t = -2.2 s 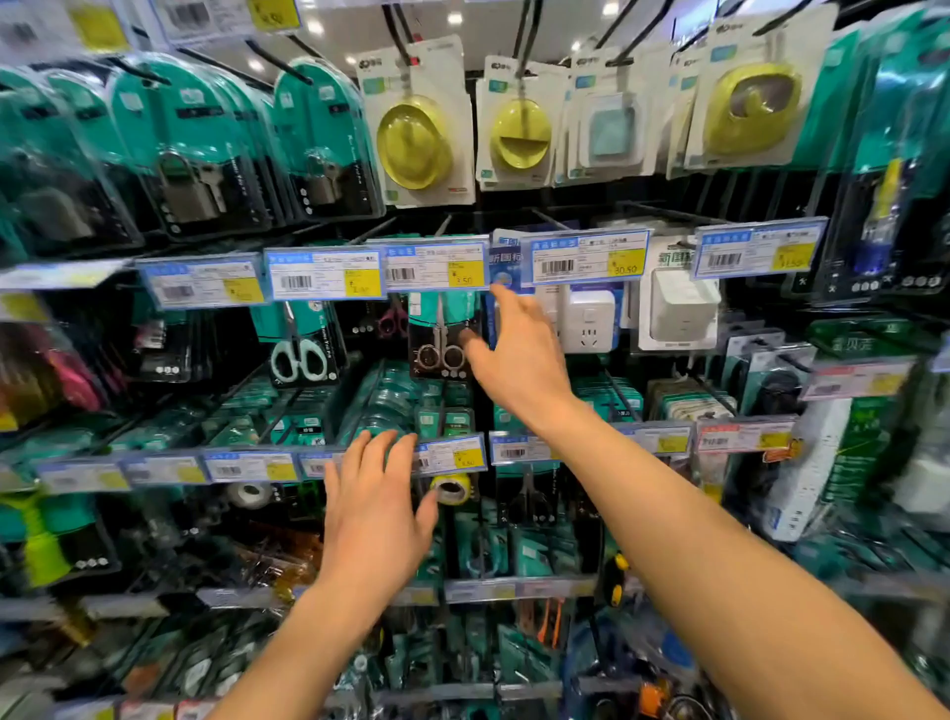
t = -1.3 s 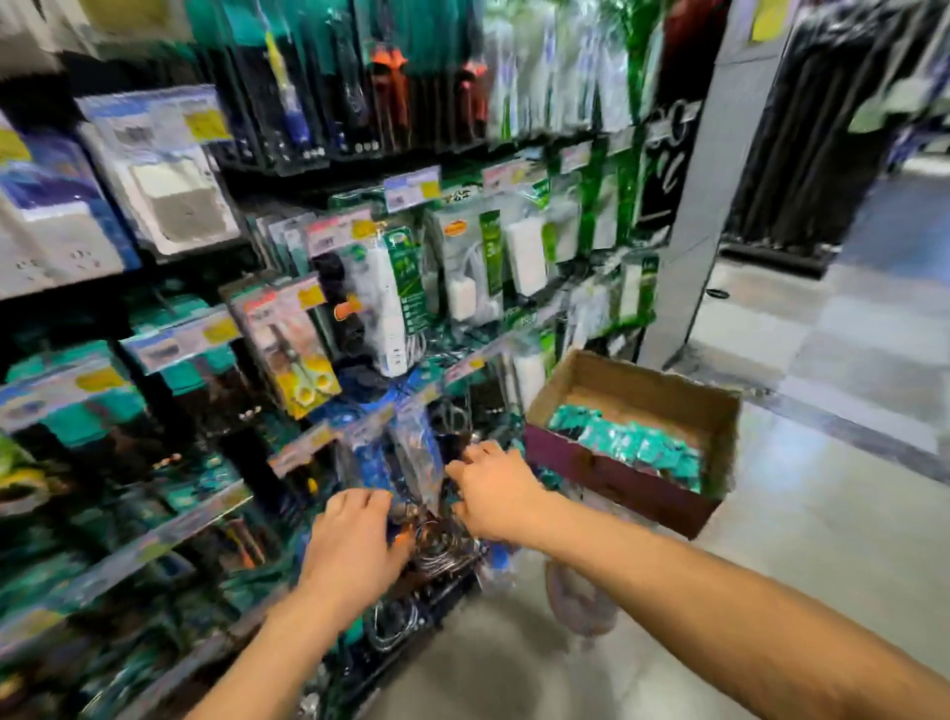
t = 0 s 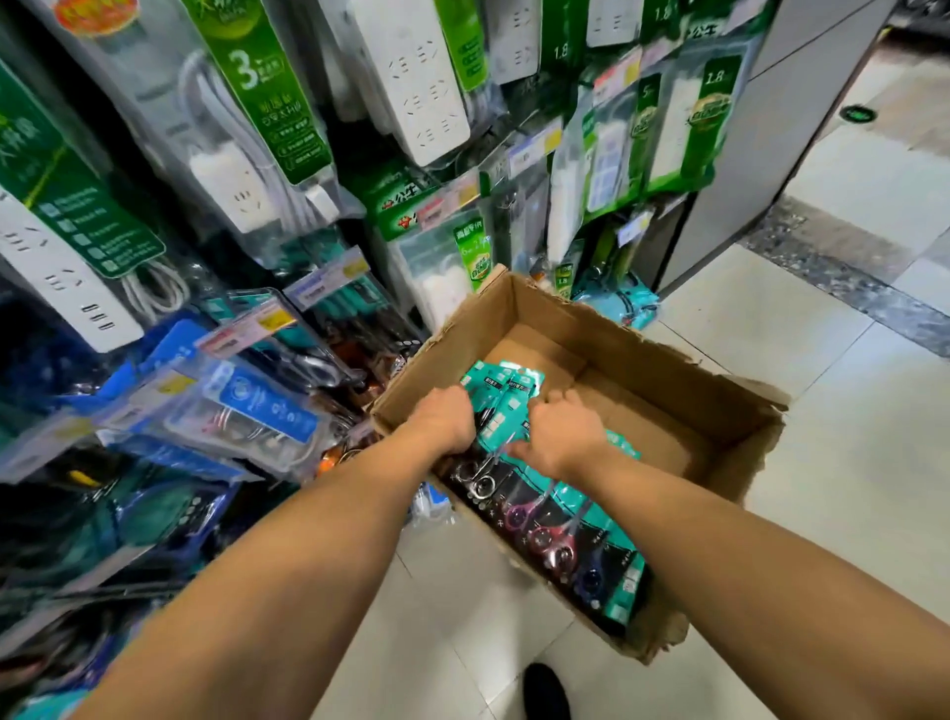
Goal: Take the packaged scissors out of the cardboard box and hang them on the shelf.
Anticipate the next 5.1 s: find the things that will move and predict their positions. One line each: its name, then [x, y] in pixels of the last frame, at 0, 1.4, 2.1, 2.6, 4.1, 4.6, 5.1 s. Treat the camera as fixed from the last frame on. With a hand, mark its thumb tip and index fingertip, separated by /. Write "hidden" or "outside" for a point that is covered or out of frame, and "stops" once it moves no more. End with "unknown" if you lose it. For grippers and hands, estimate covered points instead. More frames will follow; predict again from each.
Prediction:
teal and black scissors pack: [509, 416] [520, 398] [236, 565] outside hidden hidden hidden
teal and black scissors pack: [481, 390] [451, 367] [118, 540] outside hidden outside outside
left hand: [464, 423]/[455, 404] [442, 393]/[447, 379] [142, 614]/[167, 570] outside outside outside outside
right hand: [503, 443]/[537, 410] [558, 367]/[557, 349] [297, 457]/[291, 459] outside unknown

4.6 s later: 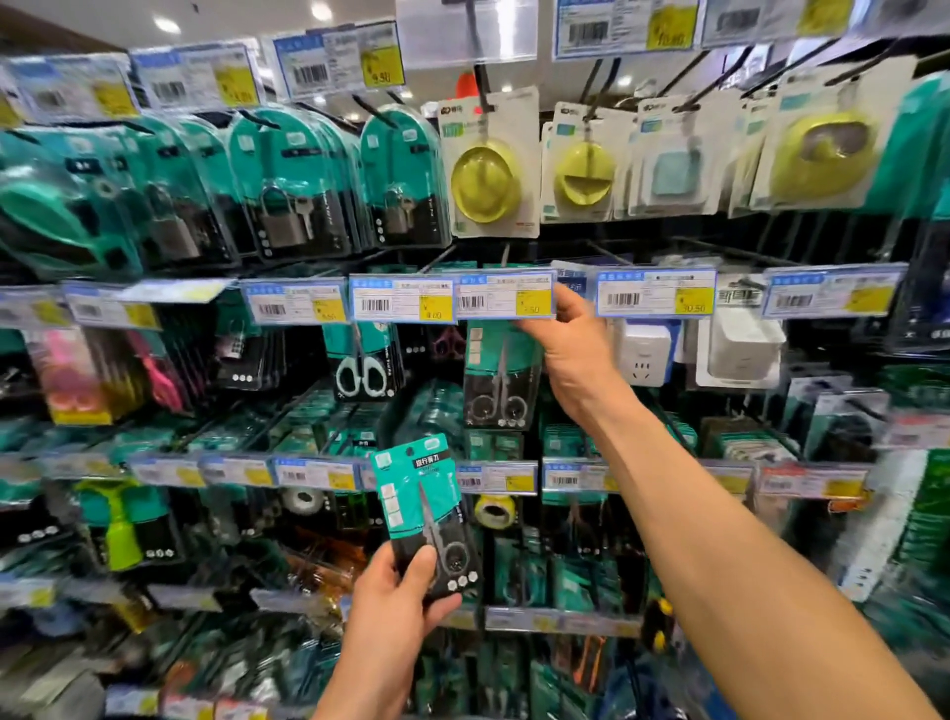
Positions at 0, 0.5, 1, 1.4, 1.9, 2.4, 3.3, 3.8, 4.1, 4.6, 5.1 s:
teal and black scissors pack: [426, 515] [409, 529] [408, 533] [414, 525] [431, 503] [477, 468] [509, 369] [500, 363] [500, 365] [504, 354] [504, 349]
left hand: [427, 547]/[435, 532] [408, 559]/[420, 542] [407, 564]/[418, 547] [412, 559]/[424, 541] [428, 535]/[439, 524] [470, 494]/[472, 481] [477, 500]/[447, 440] [478, 502]/[446, 440] [478, 502]/[447, 441] [476, 503]/[448, 442] [474, 509]/[448, 448]
right hand: [504, 319]/[510, 296] [489, 305]/[495, 286] [511, 294]/[499, 288] [525, 297]/[521, 295] [526, 295]/[523, 280] [483, 400]/[484, 396] [505, 310]/[507, 291] [496, 305]/[502, 286] [503, 306]/[500, 289] [510, 298]/[513, 290] [524, 305]/[527, 286]

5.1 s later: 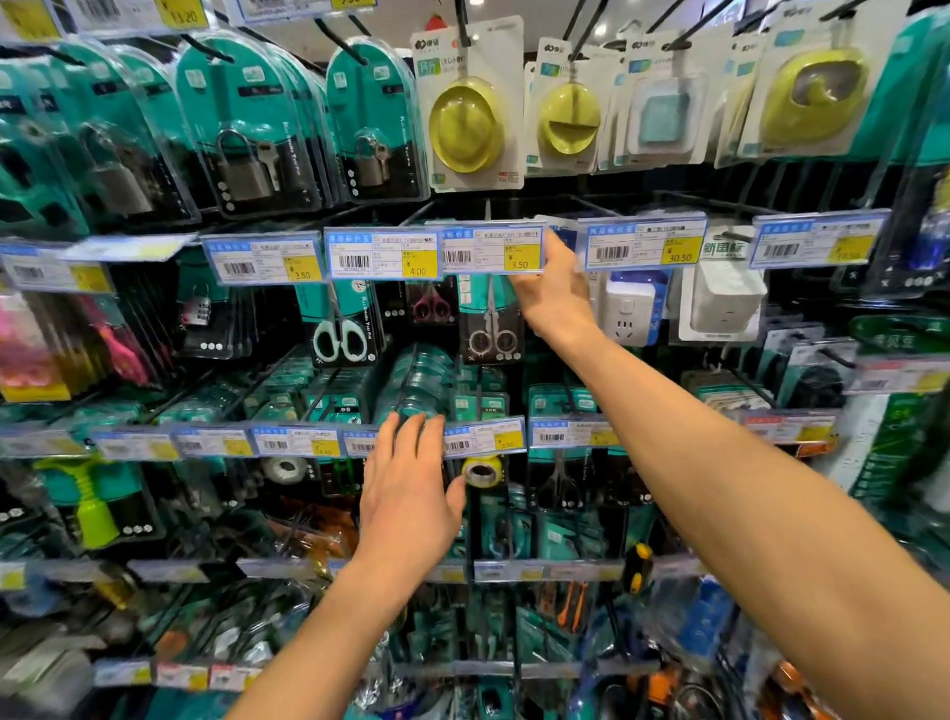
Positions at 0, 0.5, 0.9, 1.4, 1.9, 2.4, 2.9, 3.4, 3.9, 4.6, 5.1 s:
left hand: [464, 469]/[435, 410] [474, 461]/[444, 400] [533, 665]/[517, 587] outside outside outside outside outside outside outside outside
right hand: [510, 262]/[511, 242] [499, 409]/[498, 373] [582, 666]/[583, 593] outside outside outside outside outside outside outside outside

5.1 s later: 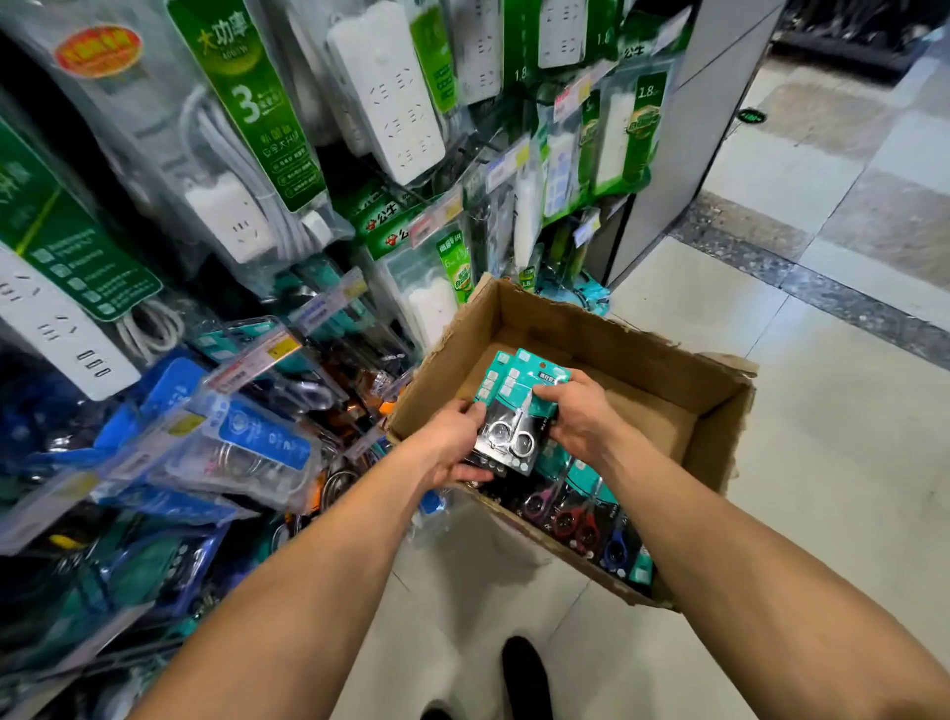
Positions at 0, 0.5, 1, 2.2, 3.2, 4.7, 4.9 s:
teal and black scissors pack: [520, 411] [510, 396] [377, 467] hidden hidden hidden hidden
teal and black scissors pack: [491, 393] [463, 387] [282, 441] outside hidden hidden hidden
left hand: [484, 402]/[492, 409] [457, 406]/[473, 402] [271, 484]/[287, 461] outside unknown
right hand: [529, 396]/[537, 378] [533, 369]/[533, 351] [417, 371]/[418, 371] unknown

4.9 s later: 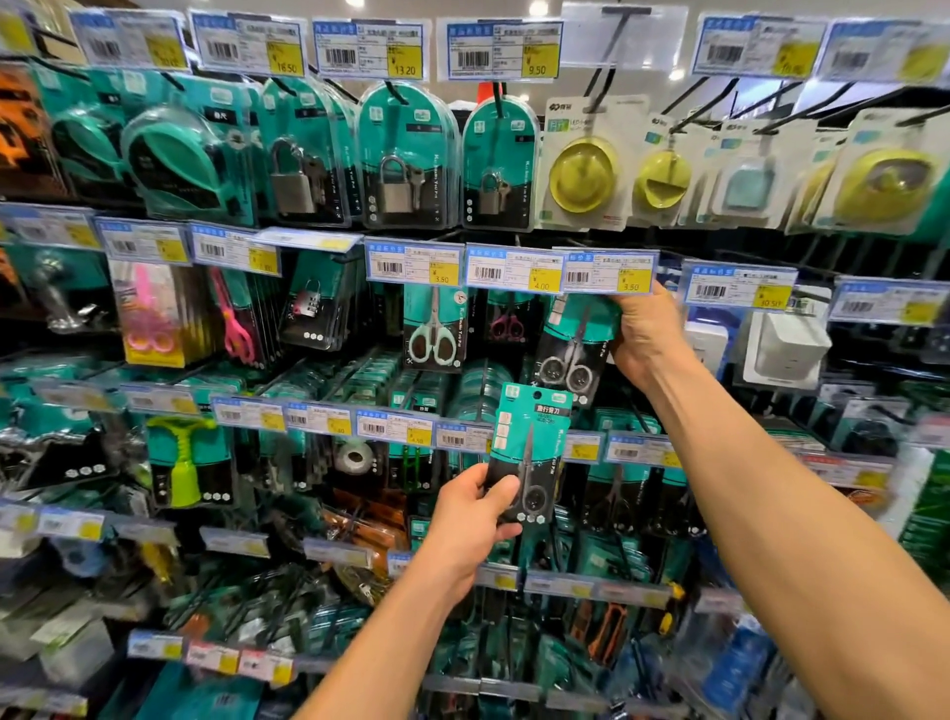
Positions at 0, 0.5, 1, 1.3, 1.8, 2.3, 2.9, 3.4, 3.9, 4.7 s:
teal and black scissors pack: [528, 453] [522, 454] [539, 440] [539, 422] [582, 428] [602, 362] [583, 351] [578, 348] [576, 331] [579, 339]
left hand: [513, 479]/[521, 471] [509, 477]/[517, 470] [523, 457]/[532, 447] [522, 440]/[514, 425] [562, 447]/[563, 446] [555, 458]/[542, 419] [550, 465]/[535, 426] [549, 469]/[535, 431] [548, 470]/[535, 432] [569, 483]/[549, 435]
right hand: [584, 280]/[591, 269] [589, 287]/[589, 276] [583, 279]/[591, 279] [612, 298]/[627, 298] [588, 373]/[592, 375] [603, 309]/[607, 298] [590, 291]/[603, 275] [592, 289]/[595, 273] [592, 283]/[599, 283] [610, 482]/[631, 433]

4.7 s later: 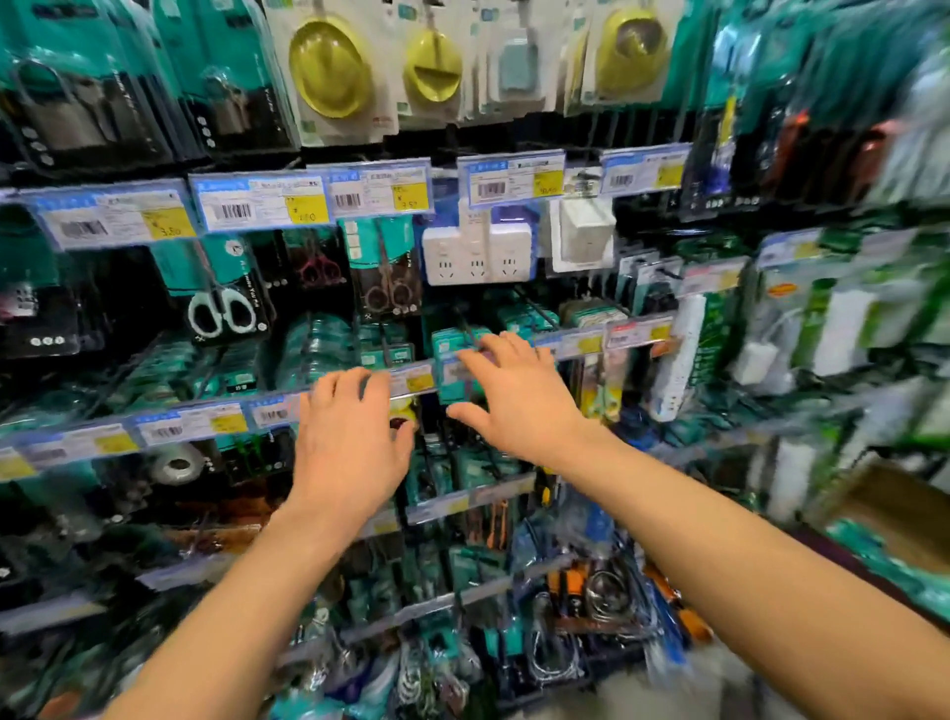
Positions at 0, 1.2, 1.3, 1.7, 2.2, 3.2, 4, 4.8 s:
teal and black scissors pack: hidden [895, 587] [895, 587] [895, 587] [895, 587] [913, 565] outside outside
teal and black scissors pack: hidden [857, 546] [857, 546] [857, 546] [857, 546] [870, 539] [866, 547] [896, 474]
left hand: [411, 420]/[381, 378] outside/[929, 667] outside/[938, 654] [933, 588]/[910, 571] [873, 553]/[868, 540] [892, 569]/[833, 524] [863, 576]/[822, 545] [910, 522]/[905, 509]
right hand: [450, 406]/[463, 351] outside outside outside [944, 587]/[945, 582] [923, 545]/[920, 539] outside outside

